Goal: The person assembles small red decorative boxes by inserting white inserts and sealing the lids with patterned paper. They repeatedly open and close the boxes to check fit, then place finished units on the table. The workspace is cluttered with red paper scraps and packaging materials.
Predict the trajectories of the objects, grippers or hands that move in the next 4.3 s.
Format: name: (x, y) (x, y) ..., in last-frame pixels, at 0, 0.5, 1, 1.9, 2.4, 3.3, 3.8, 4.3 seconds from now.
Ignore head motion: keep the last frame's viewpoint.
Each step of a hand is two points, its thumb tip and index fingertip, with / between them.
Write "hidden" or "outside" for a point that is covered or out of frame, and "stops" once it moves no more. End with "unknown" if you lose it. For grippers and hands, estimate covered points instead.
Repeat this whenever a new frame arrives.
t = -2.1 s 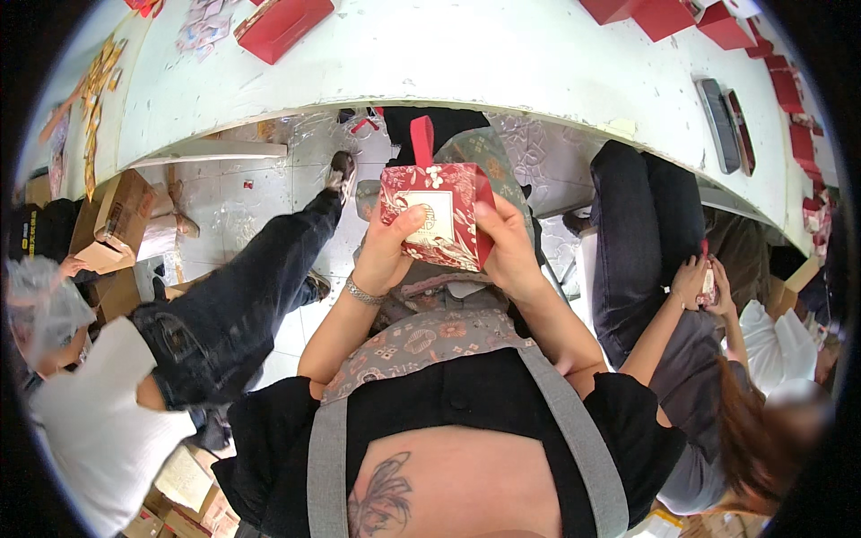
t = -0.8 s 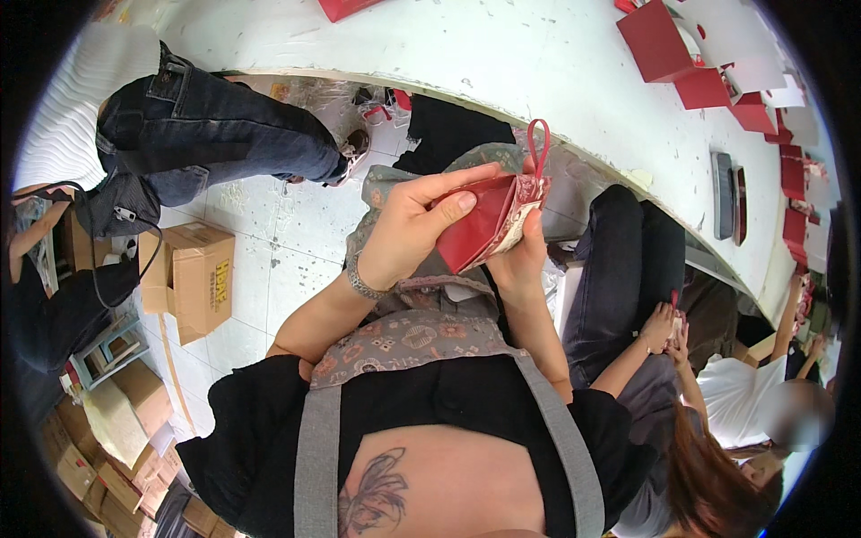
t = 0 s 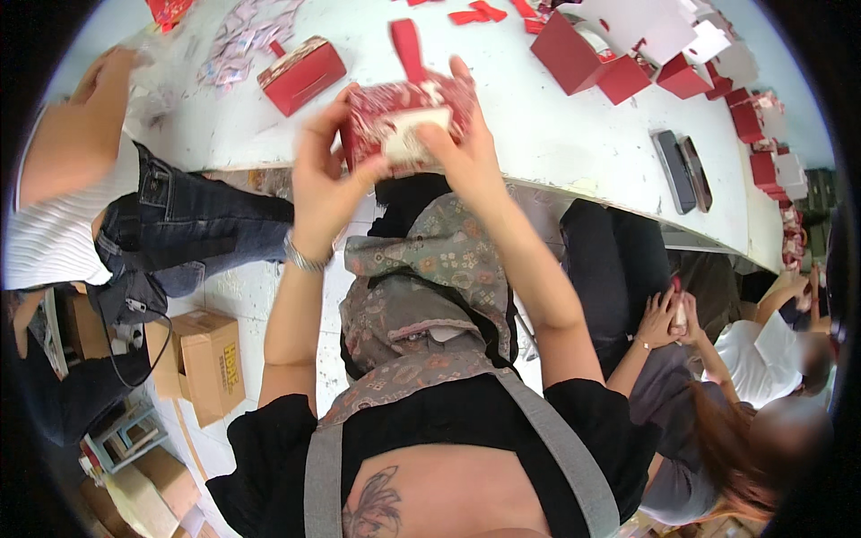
red floral gift box with ribbon loop: (408, 124) (333, 126) (333, 126) (333, 126) (333, 126) (333, 126) hidden hidden
red floral gift box with ribbon loop: (574, 52) (533, 127) (452, 311) (446, 326) (440, 316) (437, 318) stops
left hand: (381, 159)/(354, 112) (429, 182)/(343, 116) (440, 324)/(400, 259) (426, 320)/(422, 306) (410, 302)/(413, 287) (405, 316)/(409, 318) (420, 332)/(414, 324) (423, 305)/(419, 311)
right hand: (425, 132)/(464, 68) (553, 164)/(569, 158) (473, 335)/(504, 257) (468, 326)/(470, 294) (465, 325)/(471, 296) (464, 327)/(459, 304) (454, 333)/(452, 305) (458, 310)/(470, 293)

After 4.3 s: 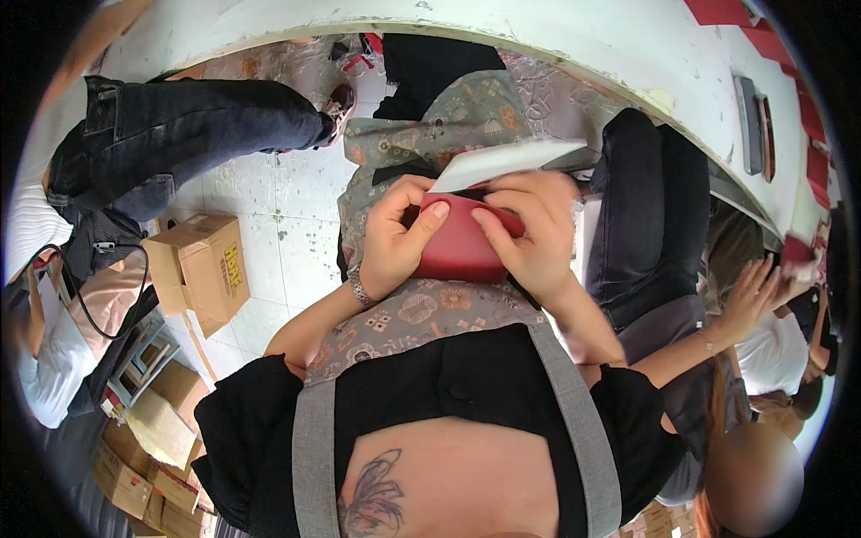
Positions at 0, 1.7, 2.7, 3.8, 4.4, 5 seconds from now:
red floral gift box with ribbon loop: (464, 234) (465, 231) (471, 225) (484, 243) (491, 257) (486, 300)
left hand: (440, 208)/(435, 214) (451, 193)/(455, 174) (459, 186)/(466, 180) (466, 246)/(470, 164) (487, 250)/(489, 225) (491, 289)/(497, 250)
right hand: (485, 218)/(504, 199) (480, 200)/(477, 180) (488, 202)/(482, 183) (565, 222)/(512, 148) (629, 173)/(541, 128) (542, 256)/(550, 245)

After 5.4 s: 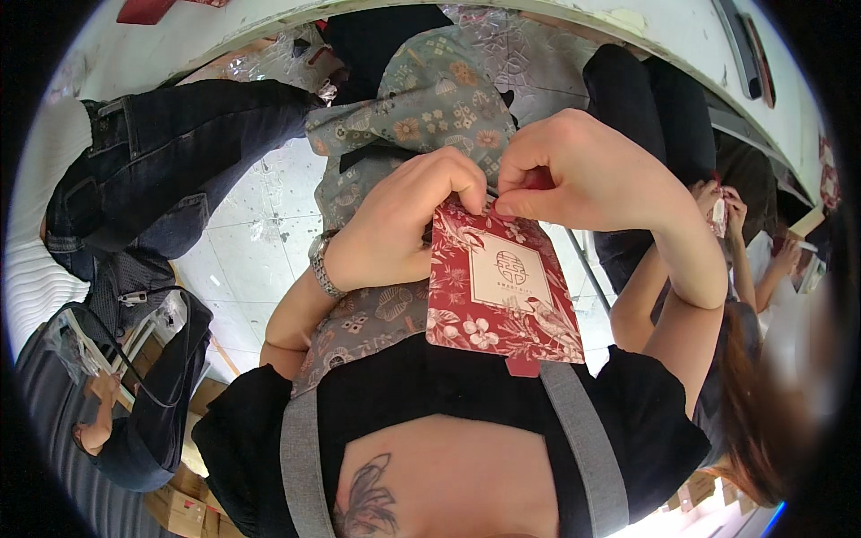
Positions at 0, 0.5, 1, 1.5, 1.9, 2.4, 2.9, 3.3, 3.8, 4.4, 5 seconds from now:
red floral gift box with ribbon loop: (495, 276) (479, 261) (522, 243) (557, 223) (541, 215) (532, 211) (539, 201) (516, 202) (435, 227) (444, 237) (431, 228)
left hand: (480, 252)/(473, 206) (478, 229)/(465, 198) (515, 239)/(506, 212) (524, 225)/(520, 193) (526, 228)/(515, 180) (516, 224)/(495, 214) (504, 214)/(497, 198) (480, 223)/(478, 115) (424, 270)/(392, 135) (424, 280)/(409, 160) (406, 216)/(362, 165)
right hand: (512, 203)/(520, 195) (516, 226)/(522, 221) (540, 233)/(545, 228) (542, 207)/(547, 212) (541, 208)/(540, 200) (545, 197)/(533, 121) (565, 187)/(556, 156) (557, 118)/(537, 119) (483, 137)/(480, 87) (496, 173)/(485, 133) (465, 227)/(481, 182)

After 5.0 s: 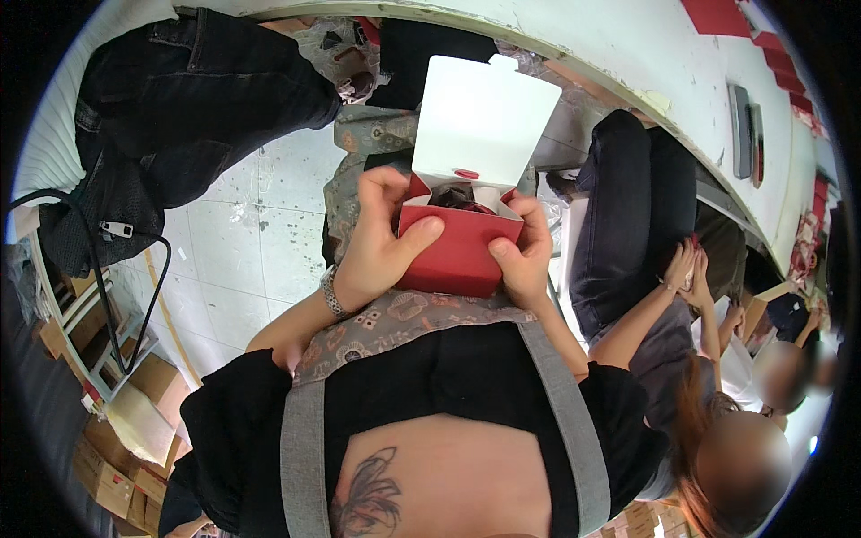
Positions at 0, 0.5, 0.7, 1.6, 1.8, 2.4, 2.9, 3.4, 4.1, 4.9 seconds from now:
red floral gift box with ribbon loop: (456, 239) (457, 255) (458, 250) (446, 242) (448, 250) (481, 200) (479, 173) (476, 172) (425, 138) (447, 160)
left hand: (440, 222)/(405, 165) (445, 243)/(436, 209) (442, 231)/(433, 213) (440, 205)/(439, 193) (440, 225)/(447, 203) (468, 244)/(462, 167) (477, 228)/(464, 109) (473, 215)/(407, 104) (424, 177)/(381, 113) (444, 203)/(413, 133)
right hand: (486, 245)/(505, 209) (470, 261)/(478, 231) (477, 250)/(477, 230) (482, 220)/(475, 203) (476, 220)/(466, 210) (517, 184)/(506, 159) (489, 212)/(502, 178) (493, 204)/(501, 176) (446, 194)/(506, 117) (456, 220)/(492, 143)

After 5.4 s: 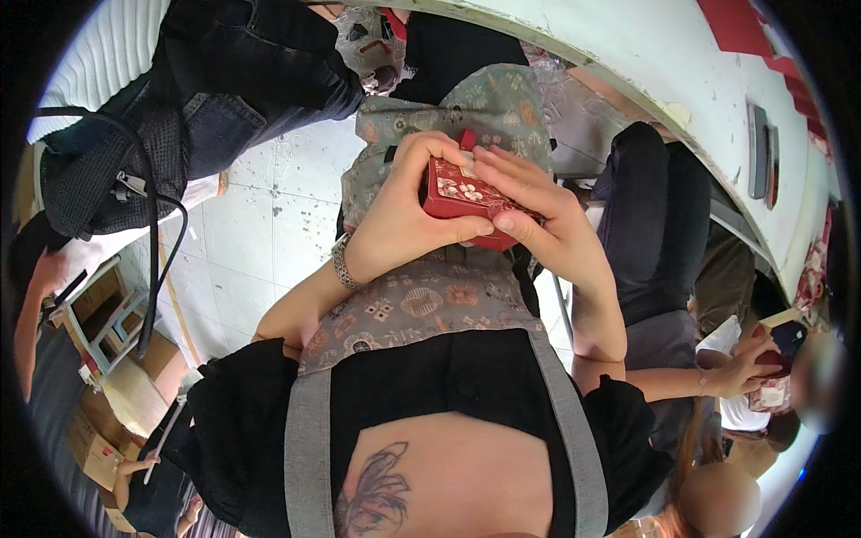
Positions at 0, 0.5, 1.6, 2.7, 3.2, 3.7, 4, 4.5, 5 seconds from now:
left hand: (484, 232)/(463, 164) (492, 235)/(470, 162) (478, 229)/(465, 159) (486, 231)/(464, 162) (483, 239)/(458, 163) (483, 244)/(457, 166) (484, 239)/(459, 168) (470, 224)/(457, 171) (458, 211)/(451, 164)
right hand: (495, 219)/(478, 171) (503, 211)/(476, 169) (512, 188)/(495, 174) (497, 210)/(481, 181) (502, 209)/(482, 181) (500, 214)/(482, 184) (500, 220)/(483, 190) (495, 218)/(477, 193) (482, 215)/(467, 191)

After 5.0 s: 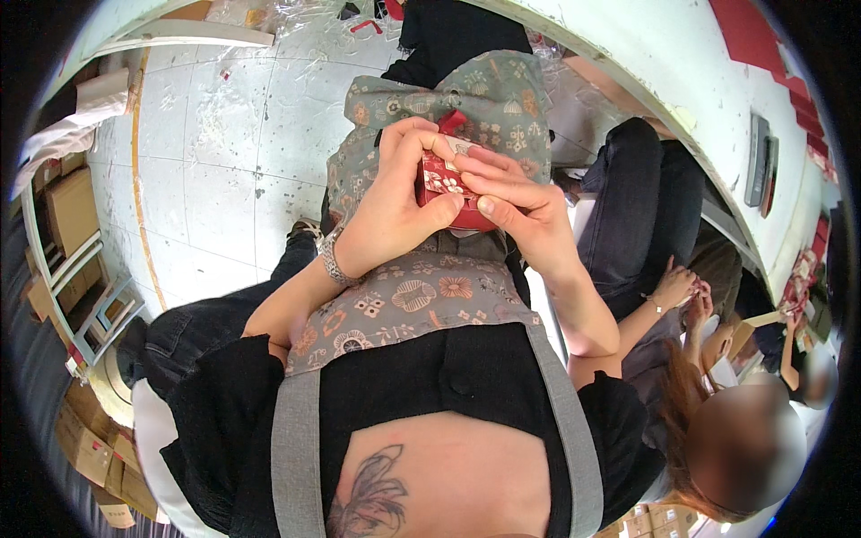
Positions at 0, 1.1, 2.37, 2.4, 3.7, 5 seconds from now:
red floral gift box with ribbon loop: (457, 184) (465, 181) (477, 187) (478, 189) (453, 194) (455, 222)
left hand: (453, 202)/(448, 153) (464, 212)/(457, 154) (471, 230)/(470, 163) (473, 232)/(470, 166) (465, 228)/(453, 175) (448, 219)/(445, 205)
right hand: (478, 208)/(464, 182) (493, 187)/(477, 167) (479, 211)/(467, 155) (481, 215)/(468, 157) (474, 228)/(465, 198) (518, 199)/(508, 180)

